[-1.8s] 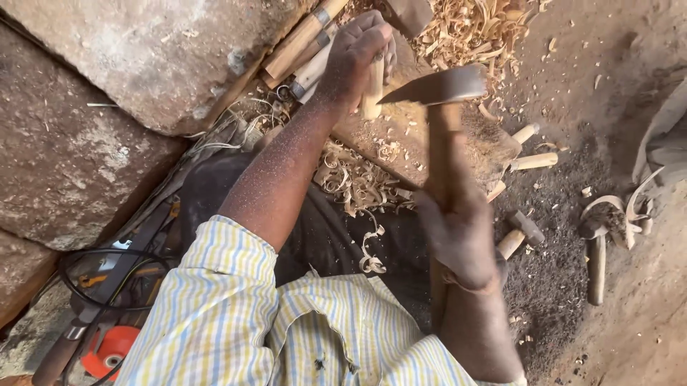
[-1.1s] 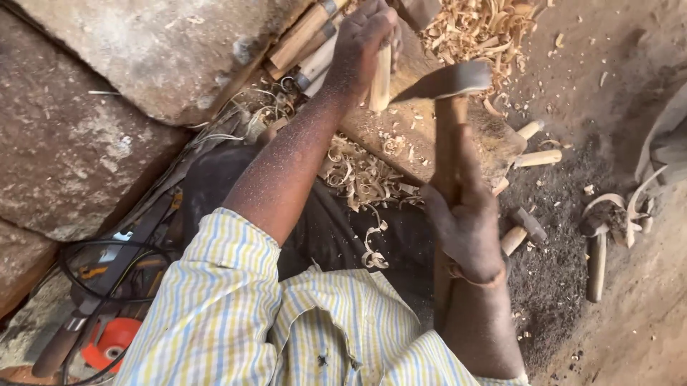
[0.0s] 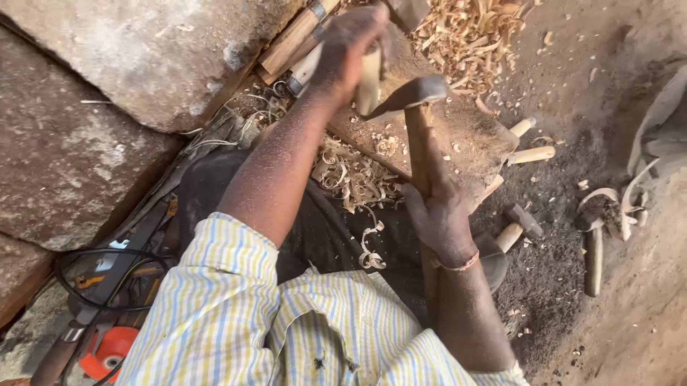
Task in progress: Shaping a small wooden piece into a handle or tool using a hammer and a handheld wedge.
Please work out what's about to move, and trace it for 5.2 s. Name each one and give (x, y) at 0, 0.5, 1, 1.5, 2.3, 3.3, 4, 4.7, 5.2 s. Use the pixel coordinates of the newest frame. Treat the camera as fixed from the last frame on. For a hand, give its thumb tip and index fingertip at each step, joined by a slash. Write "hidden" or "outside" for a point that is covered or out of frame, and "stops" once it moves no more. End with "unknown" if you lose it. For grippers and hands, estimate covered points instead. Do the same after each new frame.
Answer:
adze hammer with long wooden handle: (422, 161) (434, 156) (442, 156) (458, 150) (384, 146) (407, 165) (444, 152) (427, 148) (447, 151)
pale wooden handle piece: (369, 80) (368, 85) (370, 80) (367, 80) (342, 57) (357, 87) (364, 77) stops
left hand: (375, 17)/(383, 45) (386, 23)/(384, 53) (385, 24)/(384, 44) (378, 26)/(380, 42) outside/(341, 30) (373, 46)/(372, 56) (374, 25)/(375, 33) (381, 16)/(383, 31) (381, 12)/(385, 37)
right hand: (411, 187)/(435, 126) (416, 197)/(445, 134) (424, 197)/(451, 132) (408, 195)/(418, 136) (407, 190)/(417, 130) (401, 195)/(430, 129) (420, 186)/(453, 118) (411, 184)/(439, 113) (415, 186)/(451, 117)

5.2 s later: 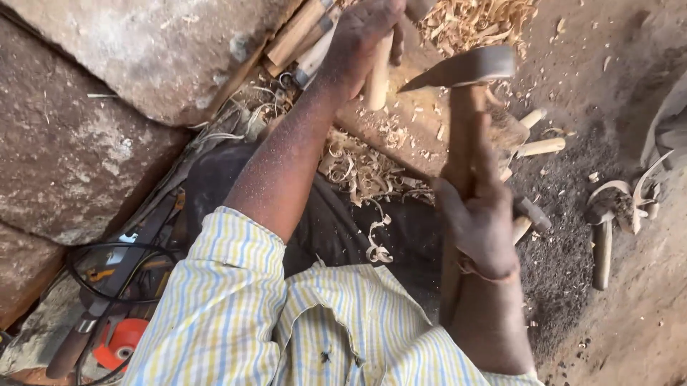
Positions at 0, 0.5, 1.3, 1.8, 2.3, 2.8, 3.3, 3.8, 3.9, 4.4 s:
adze hammer with long wooden handle: (462, 150) (456, 164) (468, 188) (459, 203) (450, 226) stops
pale wooden handle piece: (379, 73) (371, 80) (372, 64) (357, 118) (506, 274) (491, 270) (486, 261) (485, 255) (482, 251) (474, 256)
left hand: (395, 9)/(398, 35) (384, 9)/(389, 48) (382, 11)/(392, 13) (383, 117)/(371, 90) (377, 189)/(355, 142) (361, 241)/(365, 197) (267, 88)/(271, 75) (284, 81)/(281, 71) (288, 78)/(280, 68) (355, 66)/(335, 51)
right hand: (431, 188)/(471, 119) (434, 199)/(468, 135) (451, 201)/(494, 148) (426, 241)/(472, 201) (492, 291)/(502, 252) (465, 286)/(478, 261) (472, 273)/(501, 247) (474, 263)/(493, 240) (468, 264)/(486, 244) (461, 268)/(483, 243)

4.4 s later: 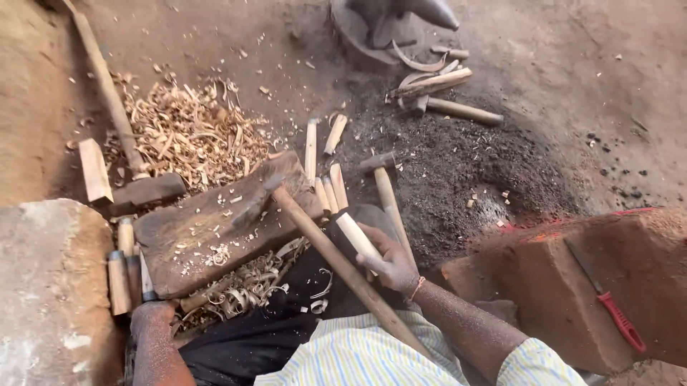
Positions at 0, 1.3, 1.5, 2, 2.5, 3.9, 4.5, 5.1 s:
pale wooden handle piece: (359, 240) (311, 274) (309, 306) (293, 303) (281, 311) (274, 358) (280, 351) (279, 351)
small metal ferrule ring: hidden (259, 314) (261, 328) (279, 341) (295, 349) (307, 319) stops
left hand: (181, 250)/(168, 256) (240, 333)/(249, 303) (248, 344)/(253, 303) (288, 362)/(243, 296) (266, 327)/(242, 291) (275, 351)/(283, 326) (282, 347)/(286, 323) (281, 344)/(287, 322)
right hand: (358, 258)/(355, 226) (335, 295)/(316, 253) (329, 325)/(307, 277) (317, 326)/(295, 304) (304, 367)/(286, 335) (318, 329)/(302, 302) stops

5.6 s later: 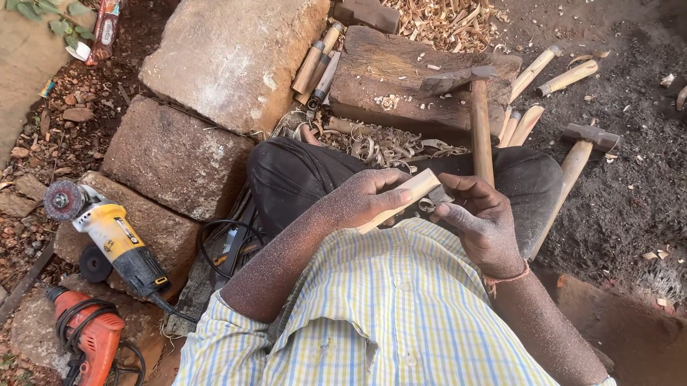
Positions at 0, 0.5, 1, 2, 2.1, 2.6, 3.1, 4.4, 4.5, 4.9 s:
pale wooden handle piece: (398, 199) (365, 163) (347, 137) (391, 149) (391, 149) (388, 149) (388, 149) (384, 121) (386, 118) (330, 80)
small metal ferrule ring: (439, 196) (461, 186) (444, 185) (416, 193) (417, 193) (414, 193) (414, 192) (407, 164) (415, 155) (442, 124)
left hand: (411, 192)/(414, 187) (357, 180)/(365, 158) (334, 124)/(332, 104) (392, 115)/(399, 114) (395, 115)/(401, 115) (396, 116)/(397, 117) (398, 116)/(397, 118) (393, 99)/(381, 98) (386, 86)/(380, 87) (315, 54)/(327, 54)
right hand: (441, 207)/(442, 178) (458, 196)/(461, 174) (444, 194)/(442, 169) (426, 191)/(418, 177) (425, 192)/(417, 178) (421, 193)/(414, 178) (420, 191)/(415, 176) (405, 169)/(410, 151) (423, 149)/(428, 136) (486, 113)/(494, 104)

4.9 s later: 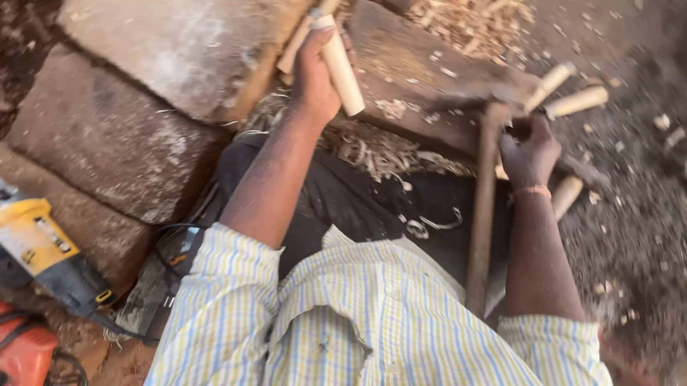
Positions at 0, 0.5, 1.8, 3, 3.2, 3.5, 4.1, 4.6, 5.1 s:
adze hammer with long wooden handle: (484, 193) (487, 160) outside (341, 39) (352, 10) (317, 23) (330, 28) (331, 26) (340, 35)
pale wooden handle piece: (339, 66) (349, 55) (366, 60) (363, 56) (360, 53) (363, 54) (362, 56) (361, 49) (360, 50)
small metal ferrule ring: (473, 159) (506, 116) stops
left hand: (326, 30)/(339, 29) (332, 18)/(340, 13) (363, 12)/(358, 12) (362, 12)/(353, 12) (361, 8)/(352, 9) (361, 9)/(349, 9) (361, 13)/(353, 11) (356, 2)/(347, 6) (357, 2)/(351, 11)
right hand: (505, 131)/(516, 123) (486, 168)/(519, 131) (427, 111)/(445, 8) (409, 122)/(413, 43) (424, 117)/(436, 34) (403, 114)/(396, 34) (410, 114)/(410, 37) (402, 112)/(399, 35) (411, 114)/(413, 41)

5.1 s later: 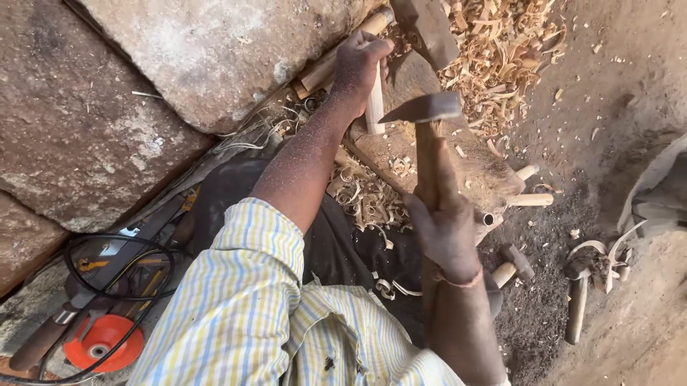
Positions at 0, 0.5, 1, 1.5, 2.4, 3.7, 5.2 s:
adze hammer with long wooden handle: (428, 174) (431, 172) (420, 177) (424, 173) (497, 200) (454, 177) (435, 173)
left hand: (390, 47)/(378, 49) (388, 51)/(381, 49) (389, 44)/(379, 45) (388, 47)/(377, 48) (385, 41)/(377, 48) (375, 36)/(379, 40) (374, 25)/(370, 30)
right hand: (417, 201)/(451, 145) (418, 200)/(456, 140) (404, 199)/(435, 140) (415, 203)/(454, 144) (456, 220)/(527, 167) (432, 205)/(474, 144) (416, 198)/(451, 138)

